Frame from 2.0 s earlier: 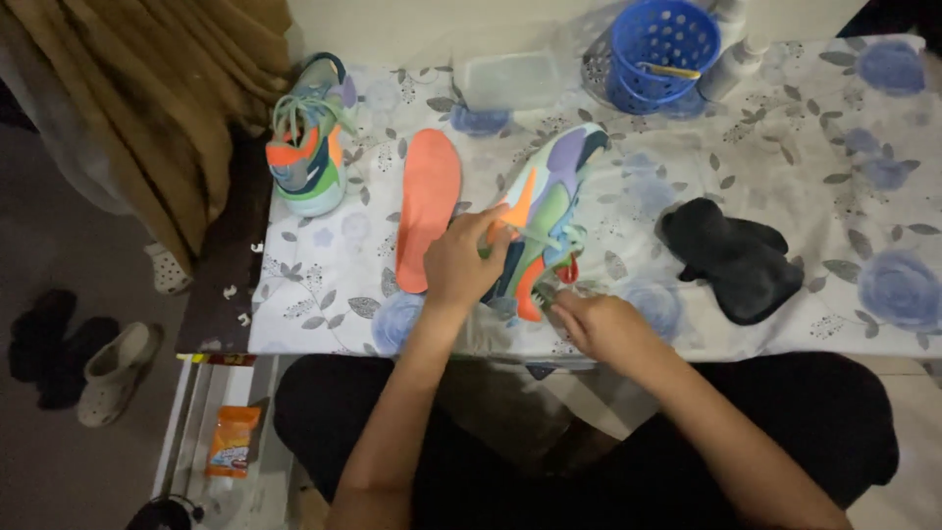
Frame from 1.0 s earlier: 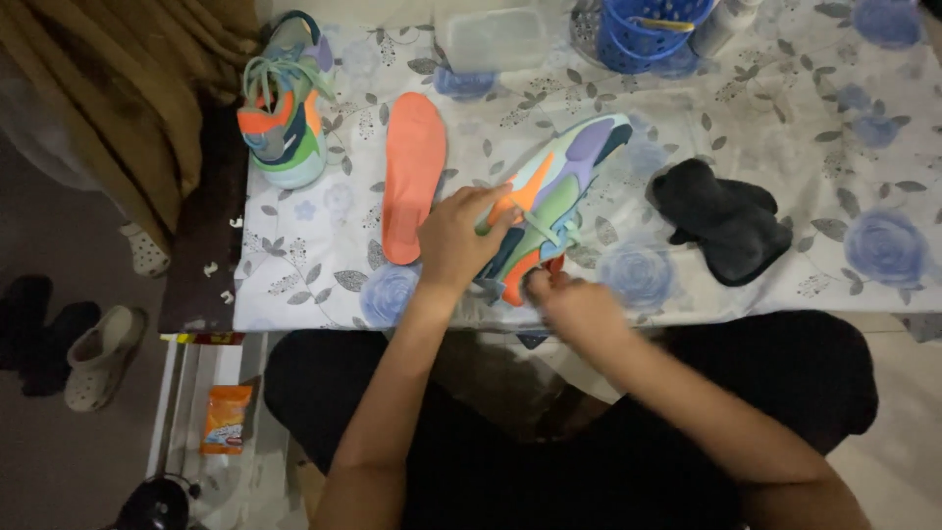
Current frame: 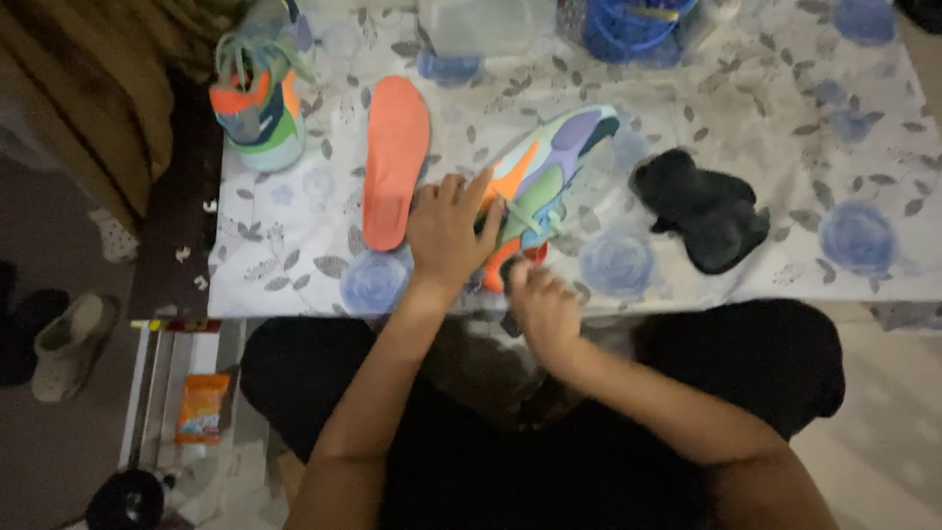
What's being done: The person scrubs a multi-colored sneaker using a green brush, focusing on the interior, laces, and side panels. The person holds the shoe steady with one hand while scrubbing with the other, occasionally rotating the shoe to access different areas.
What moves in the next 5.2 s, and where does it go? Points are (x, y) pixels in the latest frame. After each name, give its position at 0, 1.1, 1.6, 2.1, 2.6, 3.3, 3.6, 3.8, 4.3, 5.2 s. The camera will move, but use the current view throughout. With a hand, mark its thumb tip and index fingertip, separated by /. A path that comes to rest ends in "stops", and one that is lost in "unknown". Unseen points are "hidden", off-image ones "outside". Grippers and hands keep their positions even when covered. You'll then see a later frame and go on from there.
multi-colored sneaker: (536, 188) (531, 179) (522, 173) (521, 178) (513, 169) (523, 174) (520, 167) (531, 183) stops
green scrub brush: (514, 271) (516, 271) (537, 237) (517, 260) (523, 240) (520, 263) (530, 236) (514, 261) stops
left hand: (499, 201)/(489, 172) (490, 188)/(480, 163) (488, 189)/(477, 162) (487, 189)/(471, 164) (485, 185)/(465, 160) (484, 185)/(472, 161) (482, 185)/(472, 158) (491, 188)/(483, 165) stops
right hand: (530, 276)/(533, 271) (509, 279)/(507, 265) (533, 247)/(539, 233) (522, 271)/(525, 266) (518, 253)/(528, 256) (530, 279)/(541, 291) (536, 221)/(526, 246) (514, 277)/(539, 287) (504, 281)/(534, 302) (514, 271)/(513, 286)

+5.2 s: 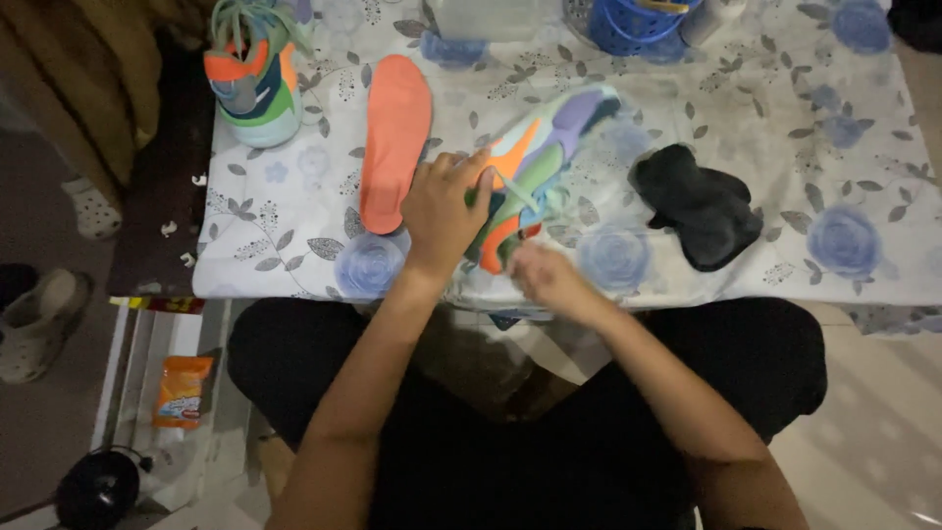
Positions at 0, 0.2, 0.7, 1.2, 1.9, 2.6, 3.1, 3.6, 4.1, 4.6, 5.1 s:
green scrub brush: (511, 252) (508, 261) (523, 261) (510, 265) (548, 237) (528, 243) (528, 242) (533, 246) (543, 241) (540, 239) (552, 241)
right hand: (515, 260)/(512, 275) (531, 272)/(528, 275) (534, 257)/(523, 282) (526, 281)/(524, 278) (557, 227)/(543, 239) (549, 253)/(548, 235) (538, 232)/(524, 246) (553, 256)/(551, 256) (550, 223)/(537, 240) (561, 238)/(556, 237) (555, 224)/(544, 239)

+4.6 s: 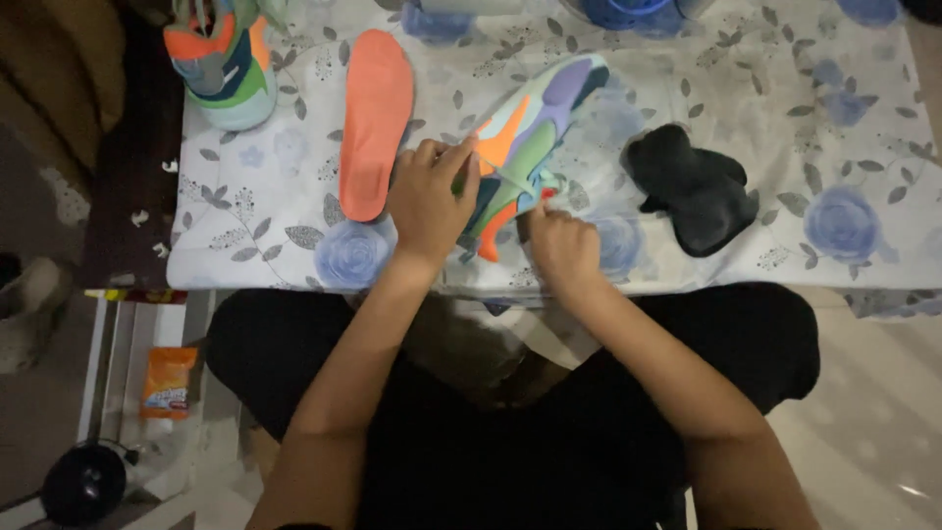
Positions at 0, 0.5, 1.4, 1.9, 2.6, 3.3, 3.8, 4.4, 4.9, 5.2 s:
multi-colored sneaker: (527, 147) (527, 144) (522, 145) (526, 162) (495, 122) (483, 104) (514, 119) (514, 141) stops
green scrub brush: (525, 224) (537, 227) (508, 245) (488, 251) (520, 191) (557, 182) (538, 211) (537, 224) stops
left hand: (474, 153)/(474, 143) (476, 155)/(479, 138) (463, 143)/(466, 131) (462, 143)/(465, 138) (435, 97)/(434, 105) (431, 143)/(431, 83) (510, 244)/(498, 135) (487, 240)/(496, 160) (484, 244)/(498, 159) (476, 249)/(496, 162)
right hand: (547, 223)/(542, 222) (541, 209)/(529, 224) (524, 236)/(507, 254) (511, 267)/(511, 264) (547, 205)/(544, 216) (580, 199)/(578, 237) (554, 233)/(542, 219) (549, 230)/(535, 227) (564, 218)/(545, 222) (553, 218)/(536, 222)

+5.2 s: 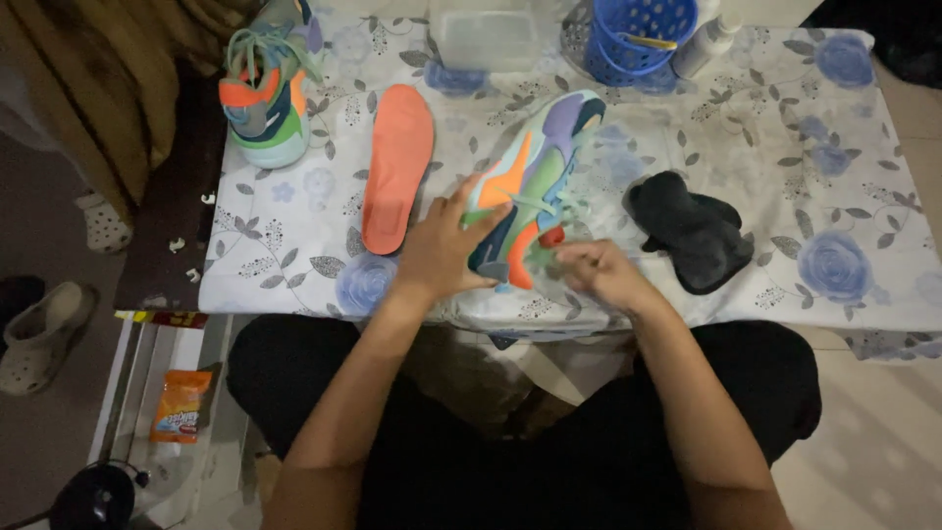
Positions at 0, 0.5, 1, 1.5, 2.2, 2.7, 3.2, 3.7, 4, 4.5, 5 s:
multi-colored sneaker: (531, 187) (525, 176) (535, 182) (516, 171) (530, 176) (526, 176) (530, 174) (537, 182) (531, 176) (526, 176) (537, 182)
green scrub brush: (546, 258) (544, 241) (548, 250) (540, 251) (558, 245) (544, 259) (557, 242) (555, 246) (549, 248) (547, 259) (574, 239)
left hand: (489, 280)/(511, 202) (493, 271)/(499, 192) (502, 278)/(514, 205) (489, 269)/(496, 184) (497, 273)/(512, 195) (494, 274)/(508, 193) (497, 274)/(512, 193) (499, 278)/(517, 200) (496, 276)/(513, 195) (500, 272)/(510, 190) (502, 279)/(520, 200)
right hand: (561, 253)/(546, 256) (554, 256)/(545, 232) (559, 248)/(554, 238) (558, 261)/(549, 269) (571, 238)/(562, 262) (558, 263)/(559, 287) (569, 235)/(563, 262) (566, 236)/(567, 269) (569, 245)/(558, 264) (557, 261)/(552, 287) (578, 243)/(574, 242)

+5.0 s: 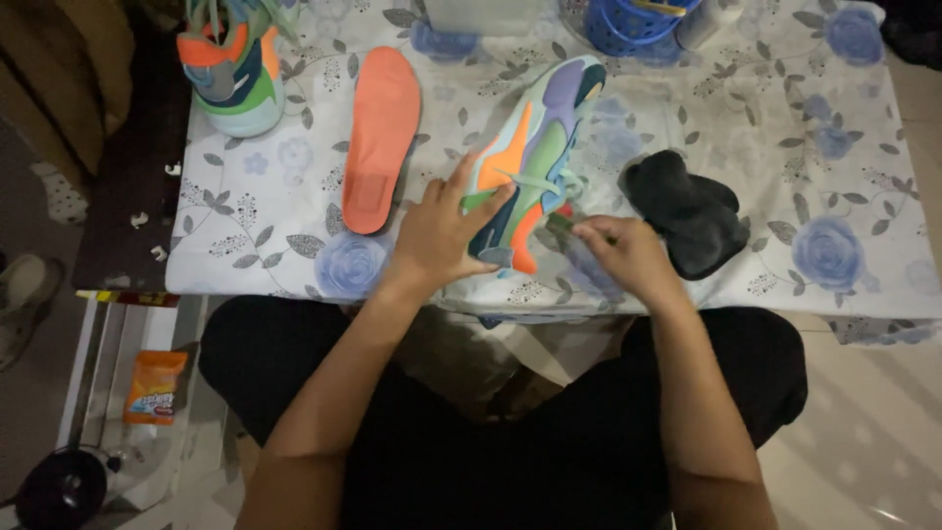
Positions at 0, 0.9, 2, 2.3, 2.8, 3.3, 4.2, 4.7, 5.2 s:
green scrub brush: (568, 225) (542, 229) (537, 241) (557, 252) (529, 243) (546, 273) (539, 248) (557, 248) (575, 257)
left hand: (491, 266)/(513, 183) (496, 255)/(486, 160) (506, 262)/(508, 177) (507, 258)/(502, 170) (511, 259)/(506, 170) (502, 255)/(496, 169) (507, 262)/(508, 176) stops
right hand: (573, 229)/(568, 228) (552, 230)/(547, 234) (549, 251)/(551, 261) (575, 269)/(575, 277) (532, 264)/(538, 271) (561, 316)/(562, 293) (536, 251)/(542, 263) (568, 257)/(567, 259) (604, 267)/(599, 270)

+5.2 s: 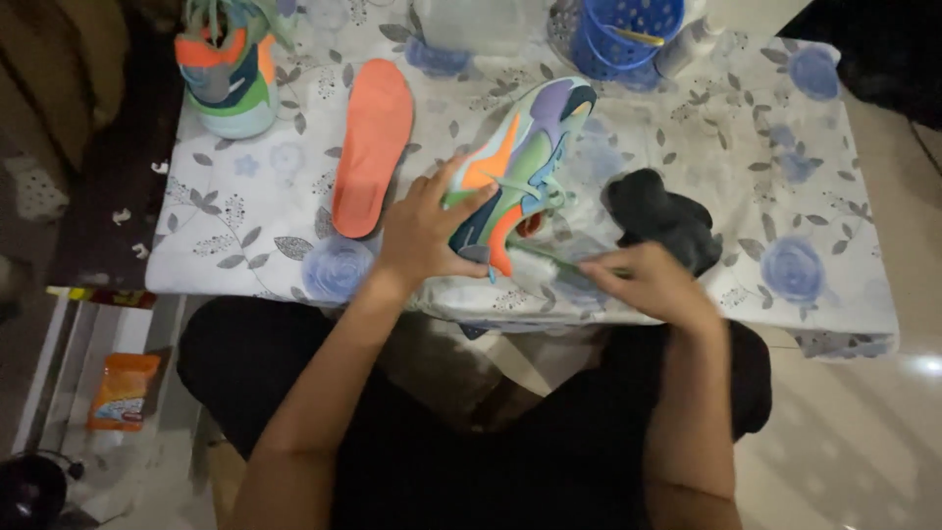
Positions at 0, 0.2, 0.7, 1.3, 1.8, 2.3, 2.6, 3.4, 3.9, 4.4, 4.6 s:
multi-colored sneaker: (518, 174) (517, 171) (515, 167) (514, 170) (515, 171) (524, 176) (518, 169) (515, 162) (476, 160) (471, 146) (465, 137)
green scrub brush: (559, 264) (525, 247) (563, 263) (517, 240) (541, 255) (551, 260) (559, 254) (598, 248) (616, 194) outside outside
left hand: (492, 269)/(495, 183) (489, 271)/(495, 181) (489, 265)/(492, 178) (499, 266)/(491, 178) (497, 271)/(491, 182) (503, 270)/(500, 183) (497, 261)/(487, 174) (489, 251)/(483, 168) (449, 206)/(425, 133) (464, 210)/(441, 171) (437, 219)/(443, 180)
right hand: (587, 274)/(582, 277) (529, 260)/(518, 258) (594, 259)/(603, 286) (521, 238)/(545, 277) (554, 270)/(554, 267) (558, 273)/(562, 266) (589, 253)/(582, 271) (634, 259)/(620, 259) (646, 208)/(635, 199) (555, 5)/outside outside

